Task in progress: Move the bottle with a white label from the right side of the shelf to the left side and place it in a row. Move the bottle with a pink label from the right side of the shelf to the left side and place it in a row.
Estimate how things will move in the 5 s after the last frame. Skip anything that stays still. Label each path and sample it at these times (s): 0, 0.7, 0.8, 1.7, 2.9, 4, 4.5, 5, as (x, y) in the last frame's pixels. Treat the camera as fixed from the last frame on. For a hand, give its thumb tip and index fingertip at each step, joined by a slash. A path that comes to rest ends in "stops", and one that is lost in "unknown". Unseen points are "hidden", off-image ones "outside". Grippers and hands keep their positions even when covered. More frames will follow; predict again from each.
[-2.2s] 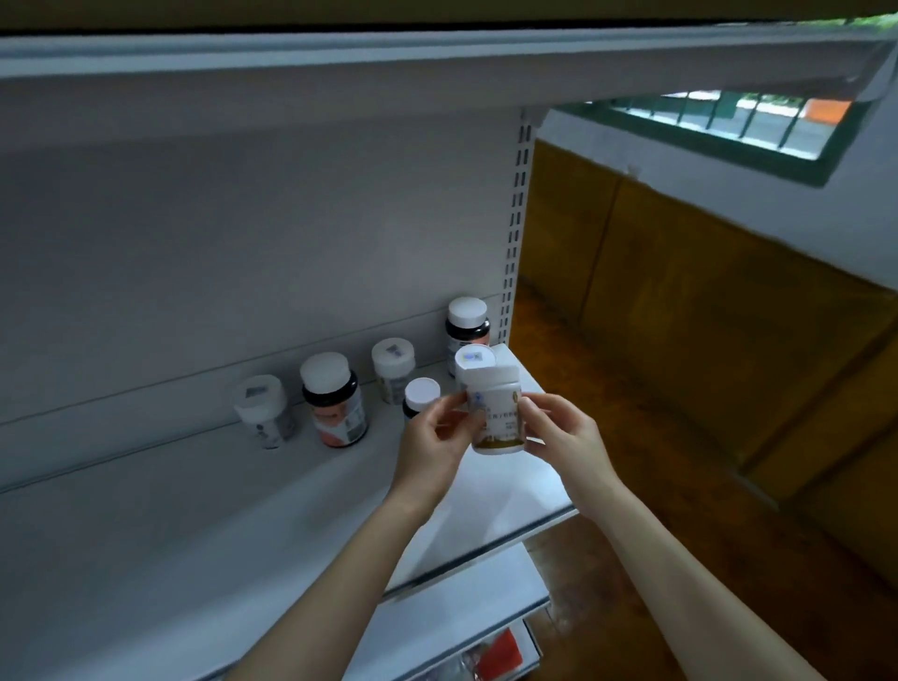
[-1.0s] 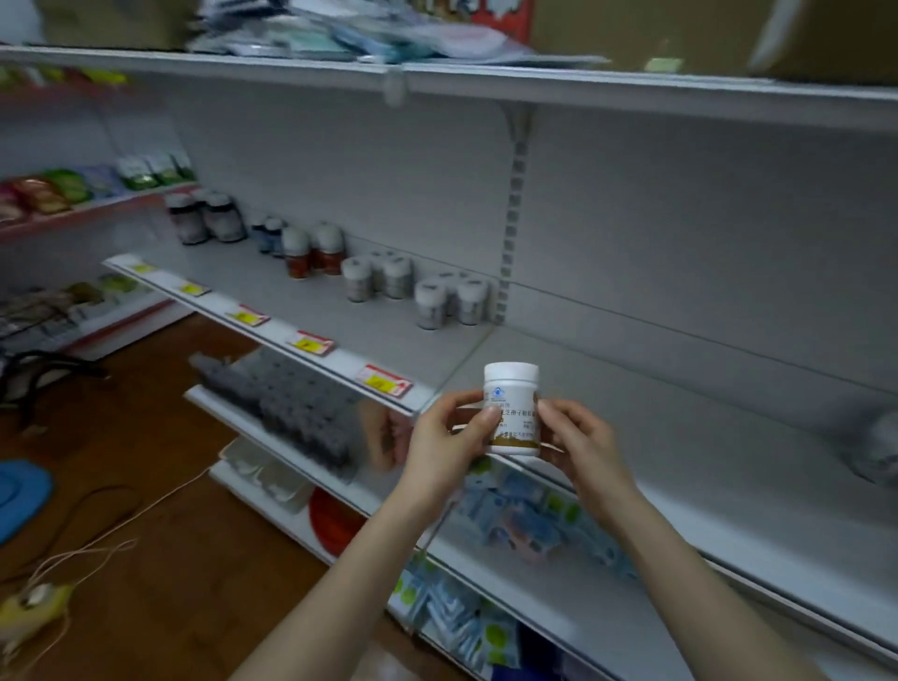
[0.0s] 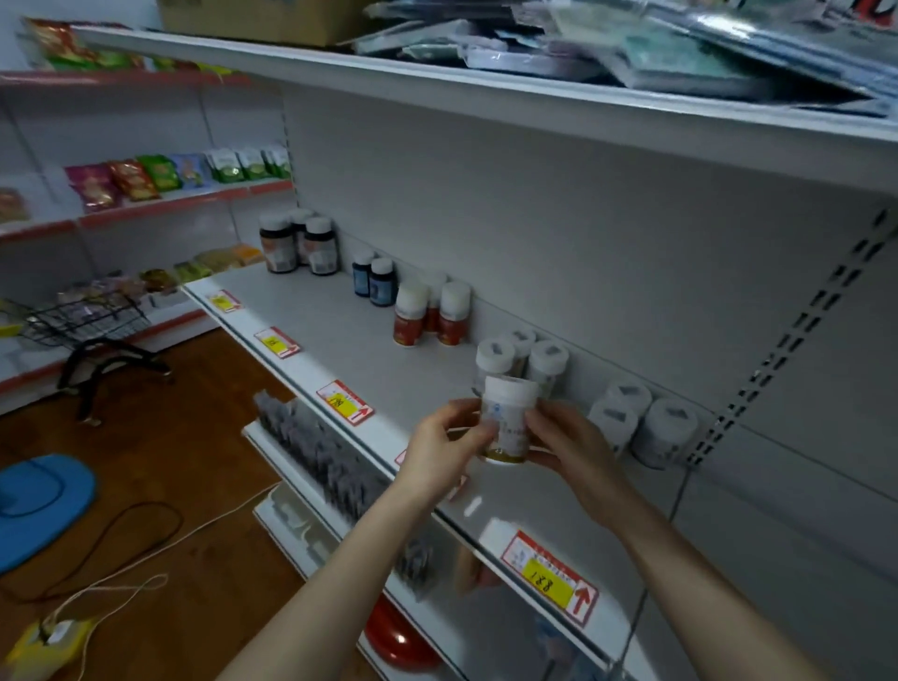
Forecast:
white bottle with gold-trimmed label: (507, 418) (511, 410) (513, 407) (525, 386) hidden hidden hidden hidden
left hand: (493, 418)/(492, 400) (491, 413)/(497, 405) (495, 411)/(499, 409) (495, 398)/(500, 405) outside unknown
right hand: (525, 410)/(512, 407) (495, 416)/(516, 408) (502, 415)/(519, 403) (516, 400)/(541, 386) outside unknown

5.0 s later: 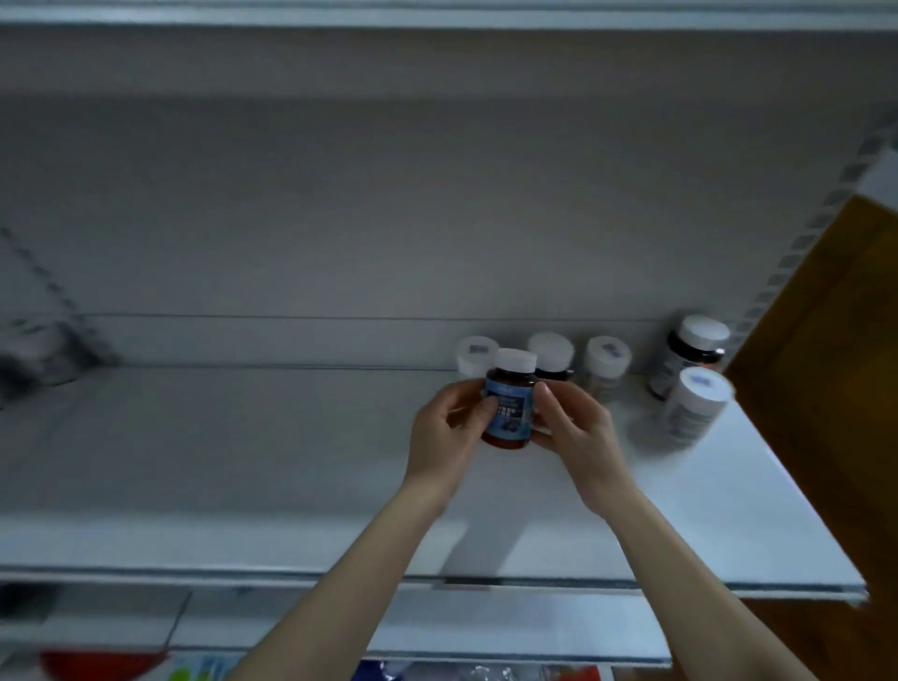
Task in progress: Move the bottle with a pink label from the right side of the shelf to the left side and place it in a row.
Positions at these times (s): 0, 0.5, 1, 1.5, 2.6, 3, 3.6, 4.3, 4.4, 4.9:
dark bottle with blue label: (509, 400) (47, 504) outside outside outside outside outside outside stops
left hand: (495, 397)/(497, 382) (12, 512)/(8, 488) outside outside outside outside outside outside outside outside
right hand: (536, 388)/(524, 389) (78, 468)/(61, 479) outside outside outside outside outside outside outside outside

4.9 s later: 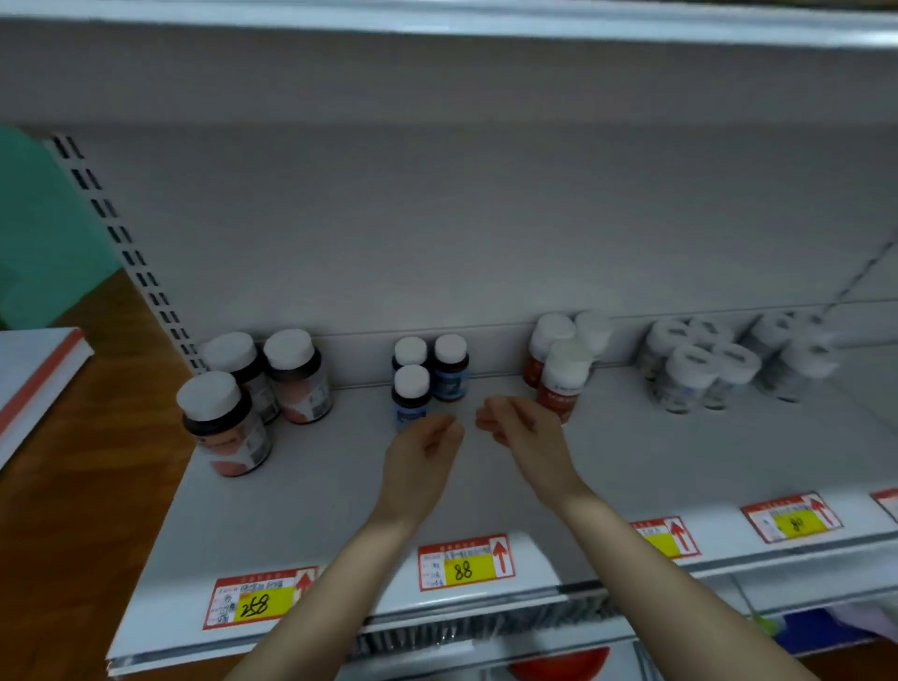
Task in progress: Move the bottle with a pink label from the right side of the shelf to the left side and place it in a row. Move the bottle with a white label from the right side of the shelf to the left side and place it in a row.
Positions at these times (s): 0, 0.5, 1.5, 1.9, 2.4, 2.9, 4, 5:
left hand: (455, 424)/(459, 430) (852, 485)/(863, 493) outside outside outside outside outside outside
right hand: (493, 400)/(481, 413) outside outside outside outside outside outside outside

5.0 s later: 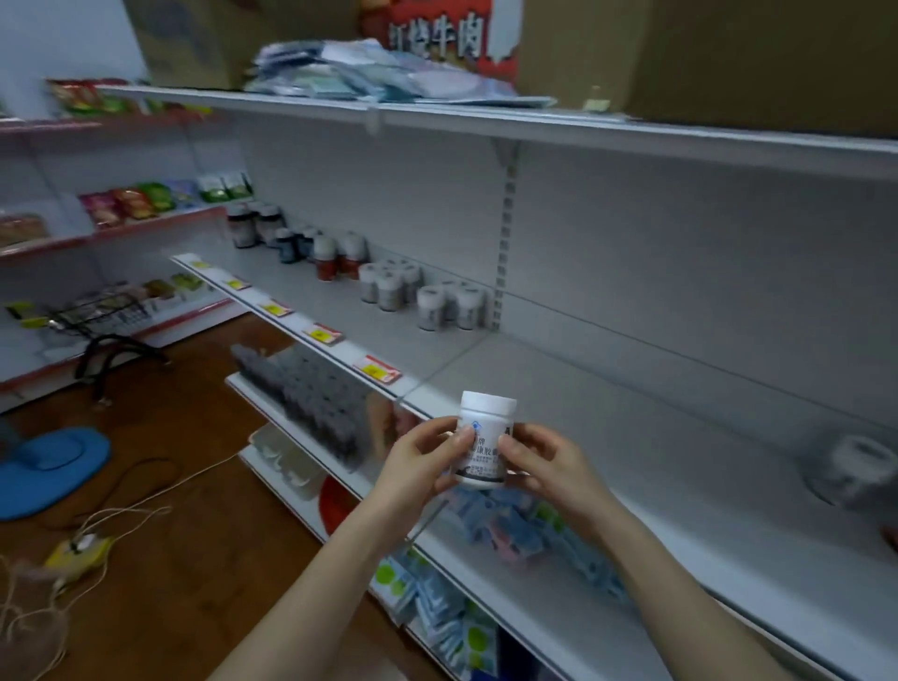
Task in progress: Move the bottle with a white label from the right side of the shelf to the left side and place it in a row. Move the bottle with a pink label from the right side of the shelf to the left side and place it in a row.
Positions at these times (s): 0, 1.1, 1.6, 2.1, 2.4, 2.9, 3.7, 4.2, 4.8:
white bottle with white label: (484, 438) (415, 317) (441, 324) (449, 317) stops
left hand: (474, 431)/(481, 423) (403, 313)/(406, 316) (417, 325)/(434, 321) (426, 323)/(436, 327) (427, 321)/(440, 324) (442, 334)/(454, 337) (701, 498)/(718, 502) (789, 493)/(800, 491) (816, 460)/(850, 461)
right hand: (497, 441)/(491, 430) (414, 316)/(419, 310) (434, 330)/(450, 323) (445, 327)/(459, 317) (447, 327)/(461, 321) (471, 341)/(483, 343) (791, 534)/(785, 529) outside (869, 503)/(854, 486)

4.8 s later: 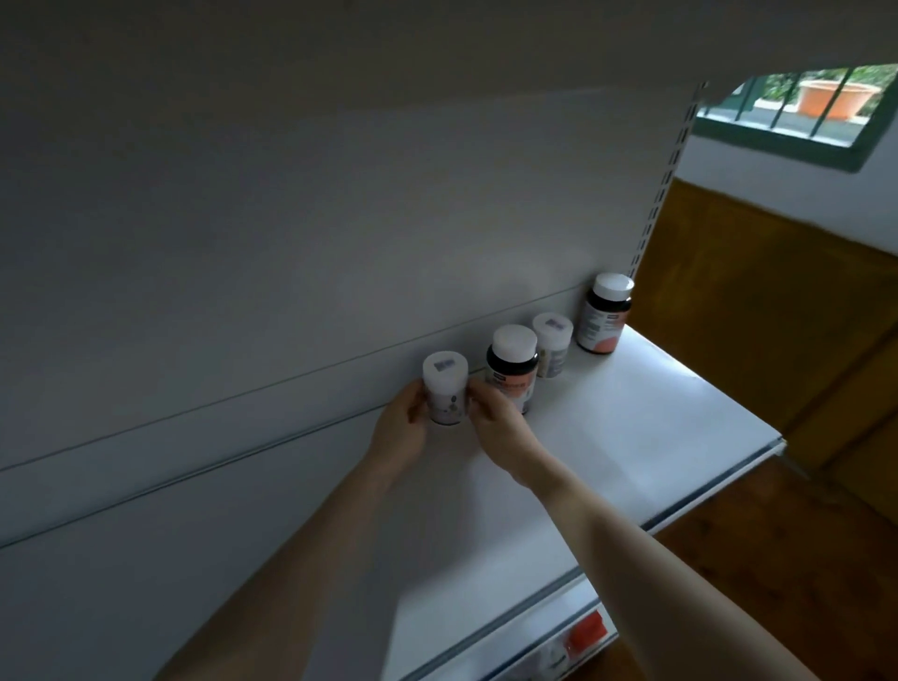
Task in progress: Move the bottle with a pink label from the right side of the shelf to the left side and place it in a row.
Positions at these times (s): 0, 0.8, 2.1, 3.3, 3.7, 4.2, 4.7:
white bottle with white label: (446, 388) (383, 517) hidden outside outside outside outside
left hand: (424, 404)/(441, 381) (354, 538)/(348, 515) unknown
right hand: (472, 408)/(456, 398) (405, 497)/(393, 482) unknown

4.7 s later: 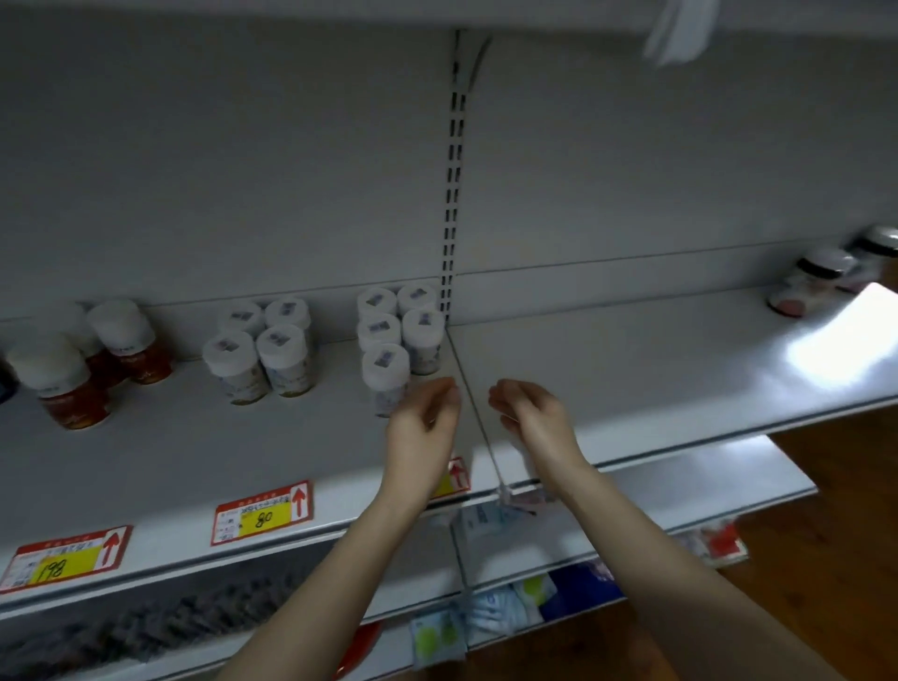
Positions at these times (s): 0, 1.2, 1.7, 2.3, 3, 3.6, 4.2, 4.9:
dark bottle with pink label: (810, 282) (810, 282) (810, 282) (837, 283) (719, 337) outside outside outside
left hand: (452, 390)/(457, 383) (855, 326)/(837, 314) (785, 302)/(767, 282) (821, 300)/(809, 286) (728, 365)/(708, 336) outside outside outside
right hand: (502, 385)/(490, 385) outside (858, 304)/(846, 296) (857, 289)/(842, 282) (722, 335)/(722, 325) (331, 668)/(295, 647) outside outside

